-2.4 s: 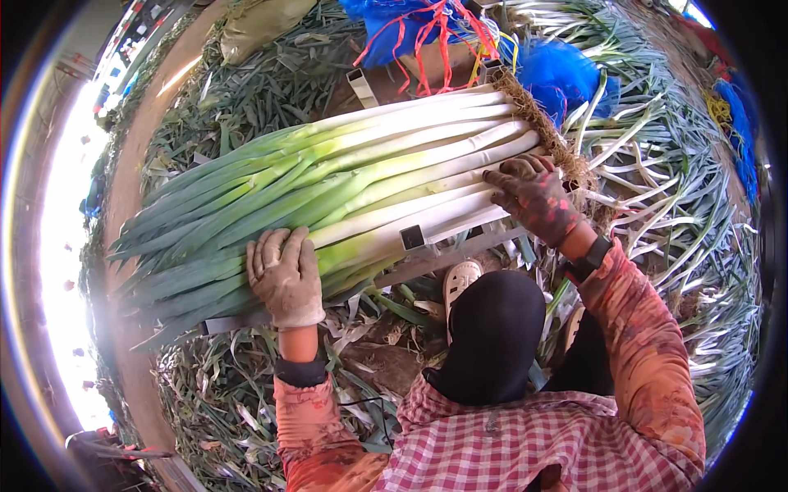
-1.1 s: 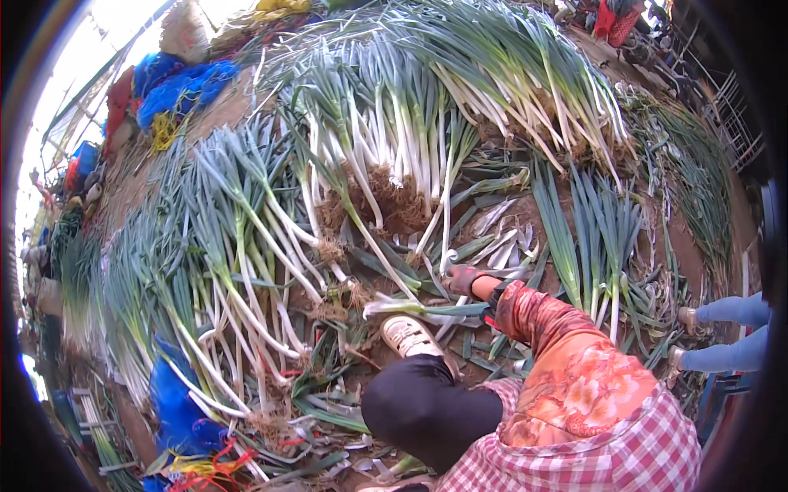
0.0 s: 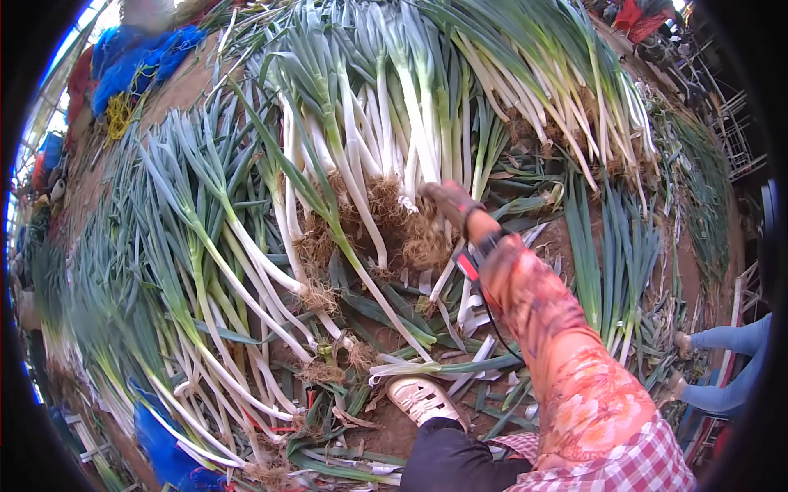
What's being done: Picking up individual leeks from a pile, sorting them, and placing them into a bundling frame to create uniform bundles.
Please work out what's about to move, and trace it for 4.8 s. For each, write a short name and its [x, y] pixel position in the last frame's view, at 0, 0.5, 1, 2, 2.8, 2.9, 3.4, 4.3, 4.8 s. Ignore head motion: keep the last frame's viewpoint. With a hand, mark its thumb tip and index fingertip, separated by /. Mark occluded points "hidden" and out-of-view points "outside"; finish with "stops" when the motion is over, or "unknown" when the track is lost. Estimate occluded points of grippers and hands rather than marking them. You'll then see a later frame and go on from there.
thick leek with roots: [415, 111] [433, 208] [412, 282] [607, 305] hidden hidden hidden hidden hidden
leek with roots: hidden hidden hidden [468, 143] [437, 126] [446, 127] [523, 175] [607, 304] hidden
left hand: outside outside [372, 400]/[366, 385] [398, 387]/[396, 378] [377, 429]/[376, 423] [383, 427]/[379, 420] [391, 426]/[385, 416] [386, 439]/[380, 431] [390, 445]/[385, 437]
right hand: [421, 195]/[428, 200] [438, 297]/[434, 293] [460, 406]/[451, 394] [571, 371]/[584, 354] [433, 206]/[451, 192] [468, 213]/[460, 203] [563, 306]/[557, 286] [435, 223]/[449, 201] [399, 171]/[428, 172]

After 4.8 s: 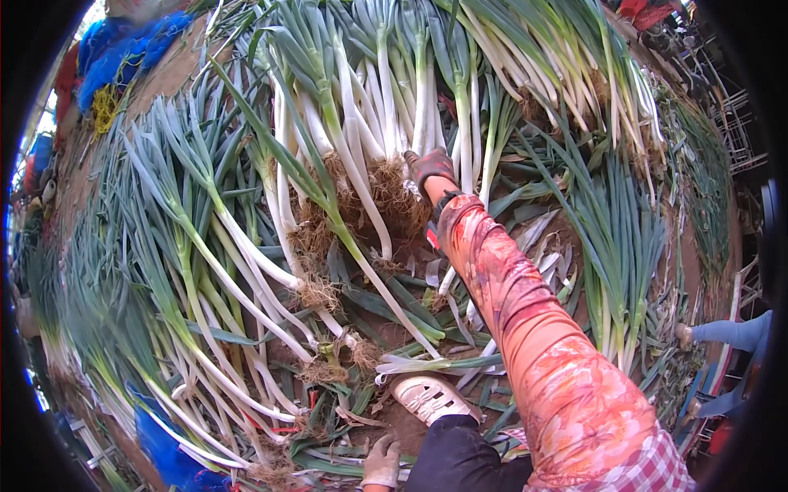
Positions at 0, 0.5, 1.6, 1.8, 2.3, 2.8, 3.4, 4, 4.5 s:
long leek with broad leaves: [421, 86] [455, 133] [278, 352] [210, 391] [244, 370] [266, 429] outside hidden hidden
leek with fanned leaves: hidden [438, 134] [217, 329] [165, 376] [229, 373] [241, 361] [254, 347] stops
left hand: [398, 445]/[392, 436] [392, 432]/[385, 426] [341, 408]/[319, 382] [271, 423]/[269, 405] [287, 393]/[296, 389] [252, 408]/[274, 381] outside unknown
right hand: [407, 154]/[437, 155] [463, 237]/[450, 223] [360, 447]/[354, 428] [337, 463]/[318, 437] [351, 426]/[349, 409] [444, 426]/[434, 413] outside [476, 407]/[477, 386] outside

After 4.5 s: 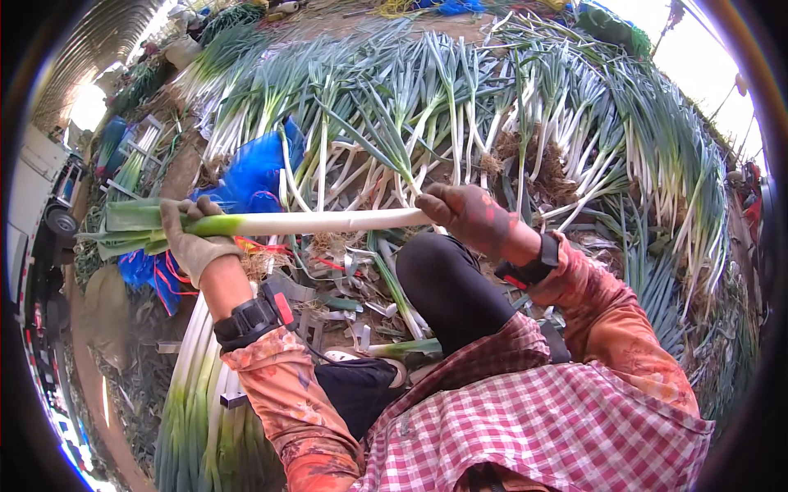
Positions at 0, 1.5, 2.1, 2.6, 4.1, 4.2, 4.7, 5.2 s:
long leek with broad leaves: [265, 224] [252, 263] [273, 282] [271, 280] [249, 250] [241, 262] [139, 359] [212, 382]
left hand: [162, 200]/[180, 206] [162, 255]/[174, 274] [175, 269]/[184, 277] [181, 253]/[191, 262] [201, 240]/[190, 233] [146, 283]/[150, 244] unknown
right hand: [424, 204]/[424, 201] [400, 217]/[403, 229] [481, 211]/[487, 196] [431, 269]/[424, 253] [379, 262]/[375, 234] [384, 265]/[380, 233] [221, 304]/[205, 283] [225, 358]/[212, 352]

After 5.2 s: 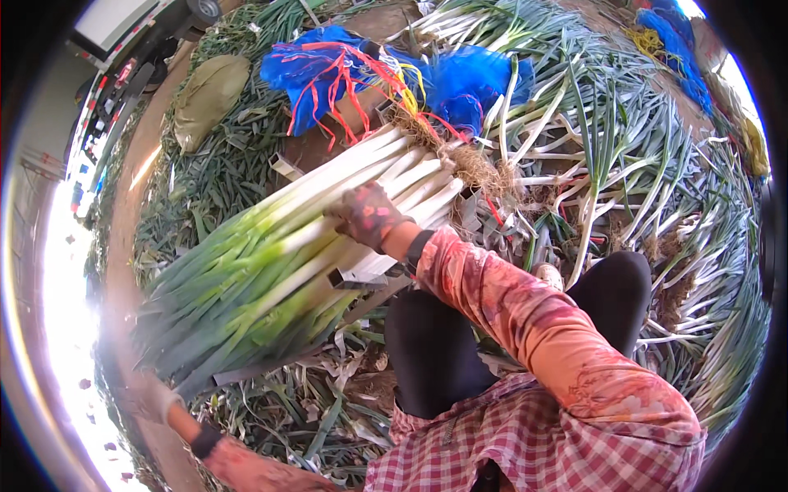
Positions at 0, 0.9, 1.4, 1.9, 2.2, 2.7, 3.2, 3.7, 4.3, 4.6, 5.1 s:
left hand: [141, 363]/[130, 366] [264, 308]/[249, 287] [255, 297]/[245, 285] [253, 297]/[244, 288] [251, 289]/[246, 283] [258, 293]/[249, 283] [259, 295]/[251, 285] [258, 290]/[250, 285] [218, 311]/[211, 309] [179, 350]/[167, 356] [277, 279]/[268, 271]
right hand: [342, 229]/[330, 214] [347, 234]/[331, 224] [350, 233]/[336, 224] [402, 173]/[393, 160] [422, 171]/[417, 171] [428, 152]/[414, 128] [388, 209]/[383, 200] [385, 207]/[382, 198] [385, 195]/[382, 185] [391, 195]/[388, 184] [382, 202]/[380, 190]

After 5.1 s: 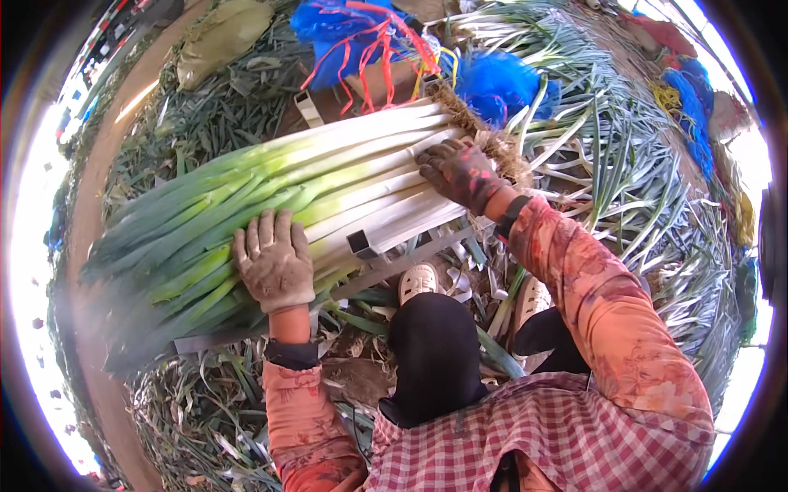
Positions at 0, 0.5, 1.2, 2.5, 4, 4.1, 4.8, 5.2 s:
leek with fanned leaves: [597, 212] [597, 212] [600, 219] [598, 137] [608, 134] [609, 133] [603, 166] [481, 132]
left hand: [294, 225]/[284, 214] [283, 221]/[270, 207] [265, 242]/[247, 225] [559, 63]/[527, 48] [510, 24]/[518, 66] [508, 23]/[516, 66] [448, 26]/[450, 61] [450, 7]/[446, 49]
right hand: [427, 172]/[426, 160] [698, 168]/[699, 142] [581, 225]/[589, 230] [585, 231]/[589, 218] [617, 246]/[621, 234] [617, 246]/[622, 236] [664, 243]/[657, 248] [634, 271]/[638, 245]

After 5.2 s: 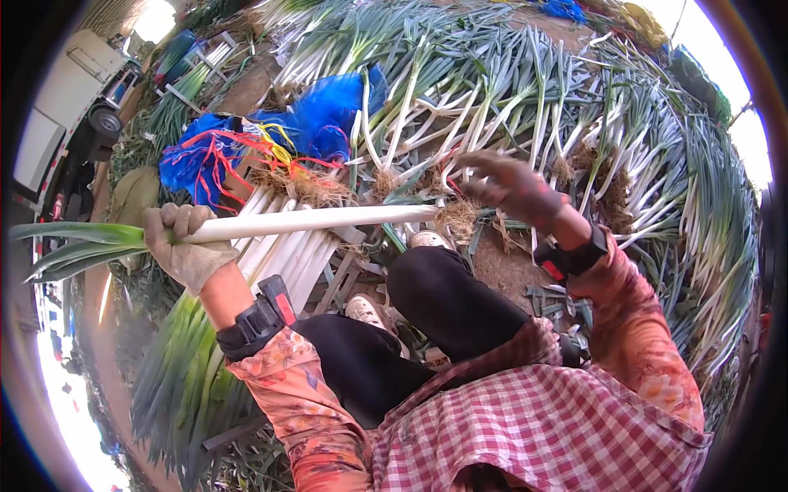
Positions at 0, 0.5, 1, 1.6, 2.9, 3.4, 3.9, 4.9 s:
leek with fanned leaves: [228, 228] [251, 243] [255, 239] [243, 247] [211, 314] [220, 306] [222, 304] [222, 314]
left hand: [146, 209]/[163, 225] [192, 207]/[185, 202] [187, 202]/[180, 192] [172, 233]/[162, 186] [220, 346]/[214, 339] [212, 332]/[196, 325] [207, 333]/[193, 329] [170, 370]/[169, 375]
right hand: [471, 191]/[468, 161] [444, 251]/[446, 248] [444, 246]/[448, 248] [453, 191]/[457, 185] [248, 281]/[227, 281] [262, 265]/[244, 261] [253, 273]/[243, 267] [256, 267]/[248, 266]

